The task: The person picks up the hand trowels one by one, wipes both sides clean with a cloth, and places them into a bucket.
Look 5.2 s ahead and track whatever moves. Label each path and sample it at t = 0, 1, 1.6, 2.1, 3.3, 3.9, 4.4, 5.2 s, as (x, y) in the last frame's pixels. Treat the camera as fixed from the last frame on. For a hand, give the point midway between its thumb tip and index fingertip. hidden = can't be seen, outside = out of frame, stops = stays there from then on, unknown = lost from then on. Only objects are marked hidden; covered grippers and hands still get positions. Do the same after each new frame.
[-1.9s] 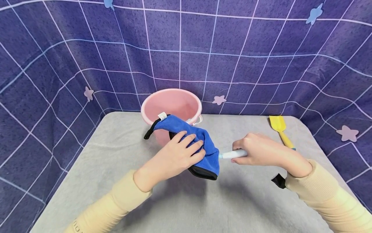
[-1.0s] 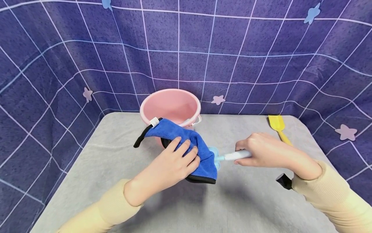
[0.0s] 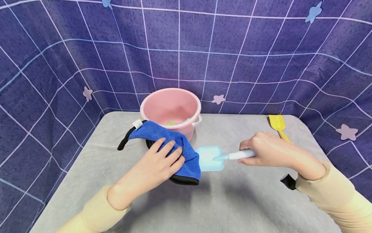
blue cloth with black trim: (166, 149) (157, 153) (163, 142) (179, 141) (188, 143) (184, 142) (178, 141) (164, 138)
left hand: (174, 158) (167, 161) (171, 146) (186, 144) (195, 150) (192, 150) (187, 148) (173, 146)
right hand: (240, 160) (240, 160) (237, 160) (233, 159) (232, 158) (235, 158) (236, 157) (238, 157)

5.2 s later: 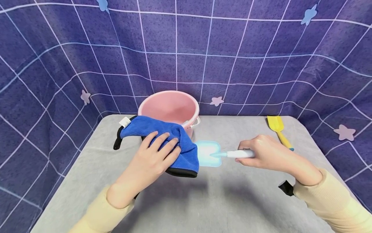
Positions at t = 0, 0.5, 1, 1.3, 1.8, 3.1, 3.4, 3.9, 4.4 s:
blue cloth with black trim: (162, 141) (153, 143) (149, 148) (149, 145) (165, 140) (185, 147) (186, 147) (181, 147) (170, 144)
left hand: (171, 149) (162, 150) (158, 155) (158, 151) (173, 144) (193, 153) (193, 154) (188, 155) (178, 152)

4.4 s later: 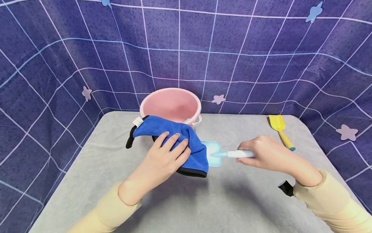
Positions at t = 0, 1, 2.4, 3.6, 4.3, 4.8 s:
blue cloth with black trim: (173, 142) (156, 142) (180, 160) (206, 167) (203, 168) (194, 168)
light blue trowel with white handle: (226, 154) (227, 154) (225, 146) (219, 150) (221, 151) (224, 152)
left hand: (180, 150) (165, 149) (177, 151) (192, 156) (190, 157) (184, 154)
right hand: (236, 160) (237, 160) (236, 153) (229, 156) (232, 156) (239, 155)

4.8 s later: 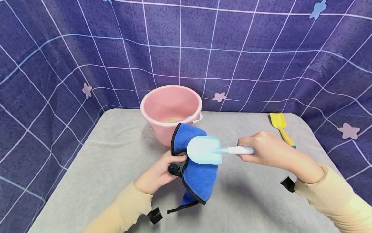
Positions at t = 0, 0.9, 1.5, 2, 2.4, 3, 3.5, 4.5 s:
blue cloth with black trim: (195, 166) (179, 162) (172, 164) (166, 165) (176, 163) (197, 165) (205, 167) (197, 167)
left hand: (185, 152) (169, 149) (162, 151) (155, 154) (167, 154) (189, 155) (194, 155) (188, 153)

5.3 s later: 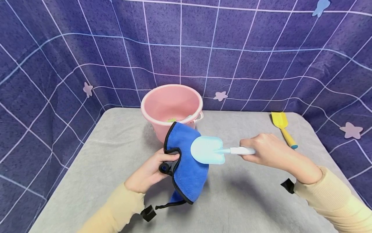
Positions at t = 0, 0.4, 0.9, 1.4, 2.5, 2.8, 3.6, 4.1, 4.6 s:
blue cloth with black trim: (187, 164) (181, 164) (176, 166) (169, 167) (192, 168) (199, 167) (207, 167) (199, 167) (189, 164)
light blue trowel with white handle: (228, 151) (229, 151) (230, 152) (230, 153) (225, 149) (222, 149) (220, 150) (223, 150) (226, 149)
left hand: (177, 152) (171, 152) (166, 154) (158, 155) (183, 158) (190, 157) (192, 155) (188, 155) (180, 152)
right hand: (243, 153) (244, 153) (245, 155) (245, 155) (239, 153) (237, 153) (234, 153) (237, 153) (241, 152)

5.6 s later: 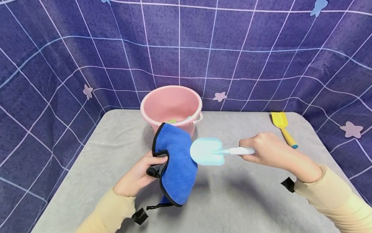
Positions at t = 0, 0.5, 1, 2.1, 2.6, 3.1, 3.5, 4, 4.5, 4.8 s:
blue cloth with black trim: (176, 165) (169, 164) (155, 164) (147, 153) (154, 157) (154, 162) (159, 165) stops
light blue trowel with white handle: (227, 151) (228, 152) (228, 152) (204, 114) (188, 106) (178, 114) (173, 117) (169, 121) stops
left hand: (166, 153) (159, 153) (144, 156) (141, 154) (145, 156) (151, 162) (157, 163) stops
right hand: (243, 153) (243, 154) (243, 154) (215, 120) (200, 110) (182, 116) (176, 116) (171, 120) (173, 121) (175, 120)

